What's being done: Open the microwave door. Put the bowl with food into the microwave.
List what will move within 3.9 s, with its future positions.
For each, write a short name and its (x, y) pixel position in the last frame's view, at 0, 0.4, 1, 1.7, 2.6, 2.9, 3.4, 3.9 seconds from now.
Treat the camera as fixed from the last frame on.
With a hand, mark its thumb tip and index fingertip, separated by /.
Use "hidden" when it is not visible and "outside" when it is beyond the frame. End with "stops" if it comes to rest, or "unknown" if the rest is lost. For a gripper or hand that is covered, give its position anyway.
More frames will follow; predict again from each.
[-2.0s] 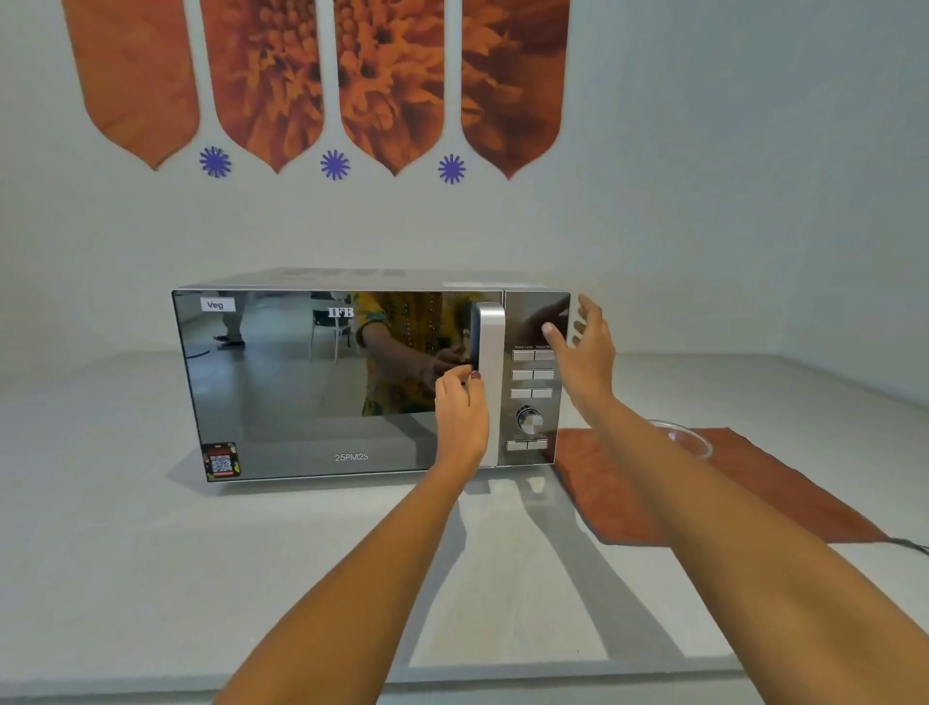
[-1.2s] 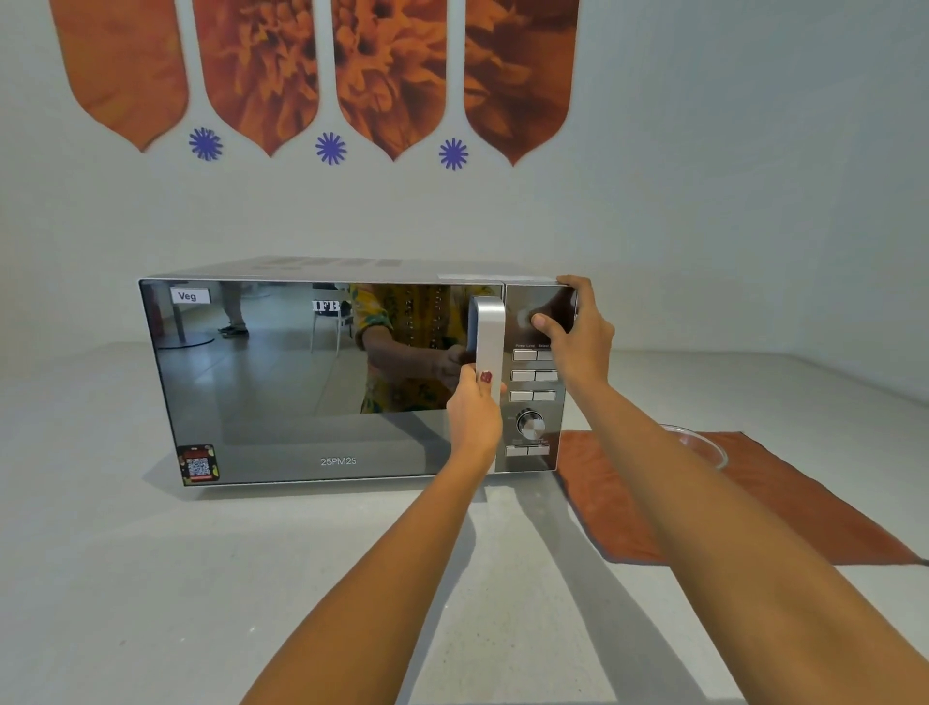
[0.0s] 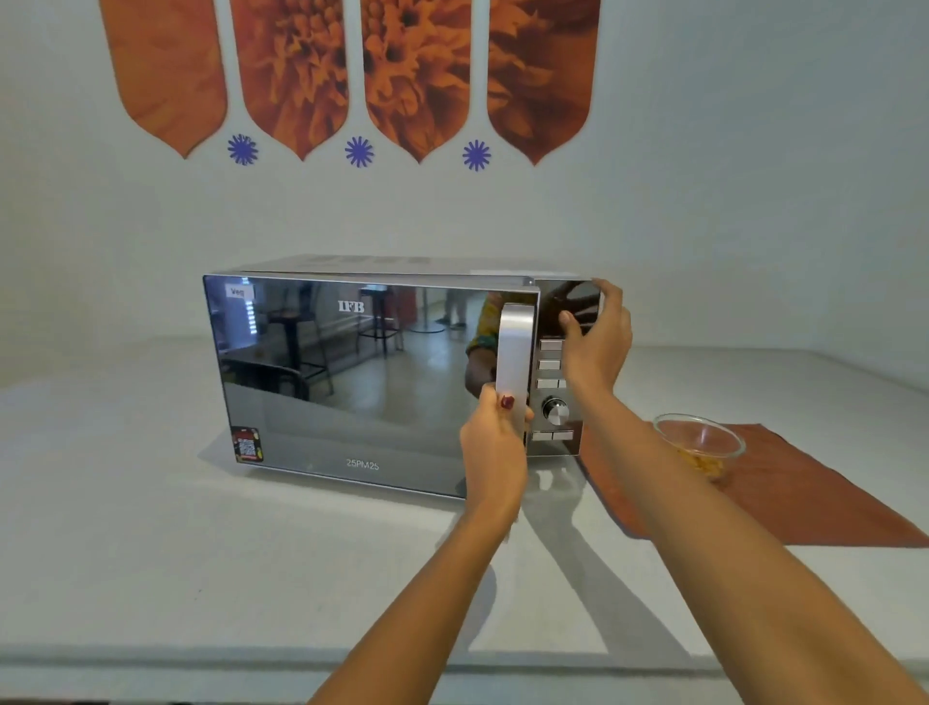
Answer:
mirrored microwave door: (363, 384) (343, 405) (293, 482) (107, 489) (122, 440) stops
left hand: (506, 388)/(522, 411) (494, 395)/(448, 335) (283, 390)/(226, 332) outside (418, 437)/(423, 398) (556, 458)/(558, 427) (674, 470)/(666, 425) (683, 467)/(672, 424)
right hand: (567, 316)/(591, 282) (544, 329)/(524, 307) (277, 337)/(235, 323) outside (490, 422)/(481, 395) (650, 440)/(646, 409) (701, 470)/(731, 428) (690, 467)/(713, 431)

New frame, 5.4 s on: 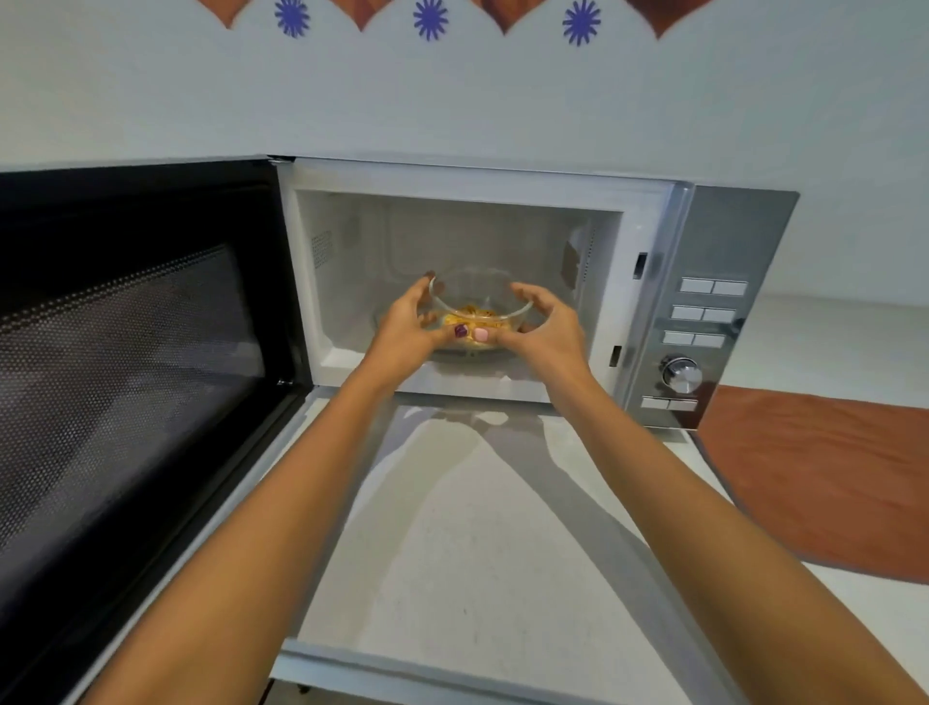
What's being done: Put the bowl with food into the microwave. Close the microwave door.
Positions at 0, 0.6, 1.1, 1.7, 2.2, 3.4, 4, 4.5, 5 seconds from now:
mirrored microwave door: (123, 400) (123, 400) (123, 400) (123, 400) (123, 400) (123, 400) (123, 400) (123, 400) (164, 404)
glass bowl with yellow food: (478, 310) (461, 291) (458, 295) (458, 298) (459, 298) (454, 316) stops
left hand: (460, 329)/(435, 274) (441, 302)/(424, 265) (443, 302)/(425, 269) (448, 306)/(424, 273) (449, 304)/(436, 283) (439, 282)/(448, 277) (344, 297)/(393, 276) unknown
right hand: (472, 326)/(509, 283) (456, 306)/(482, 275) (459, 304)/(482, 275) (457, 306)/(486, 274) (482, 291)/(476, 285) (485, 296)/(490, 286) (397, 342)/(390, 305) outside unknown

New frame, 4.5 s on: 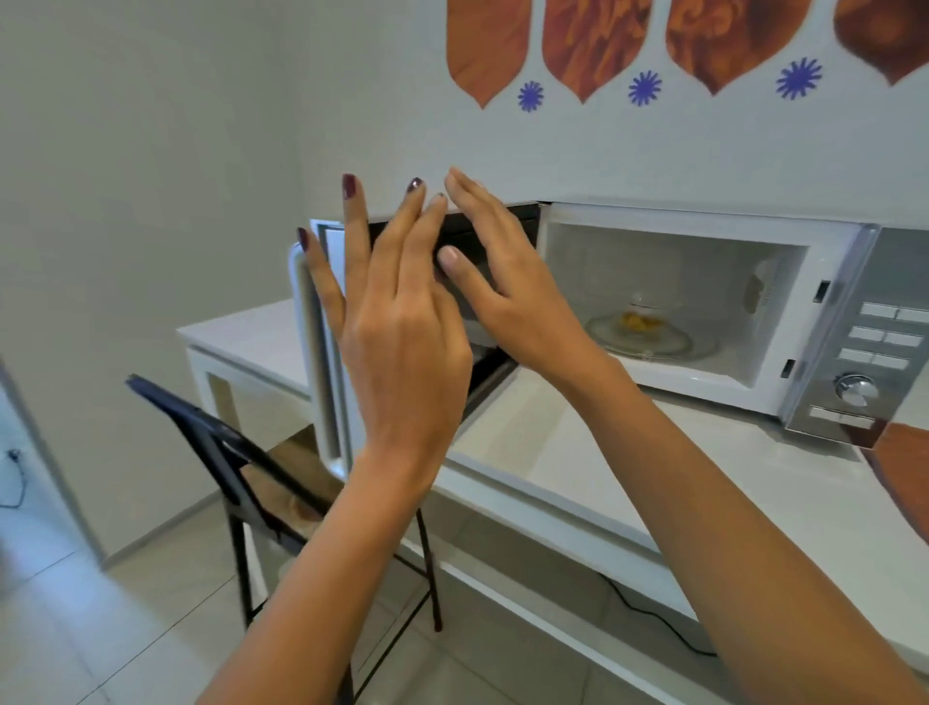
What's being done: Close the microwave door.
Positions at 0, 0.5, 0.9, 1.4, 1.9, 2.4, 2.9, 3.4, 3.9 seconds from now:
mirrored microwave door: (457, 334) (451, 343) (504, 357) (584, 346) (615, 332) (622, 317) stops
left hand: (419, 267)/(426, 197) (374, 266)/(374, 217) (478, 248)/(498, 211) (662, 310)/(676, 241) (746, 380)/(752, 316) (738, 391)/(724, 313) (740, 397)/(717, 309) (737, 394)/(716, 306) (732, 383)/(713, 304)
right hand: (442, 250)/(452, 185) (413, 249)/(409, 201) (545, 236)/(512, 224) (742, 270)/(737, 230) (817, 329)/(843, 320) (812, 332)/(865, 305) (813, 330)/(859, 299) stops

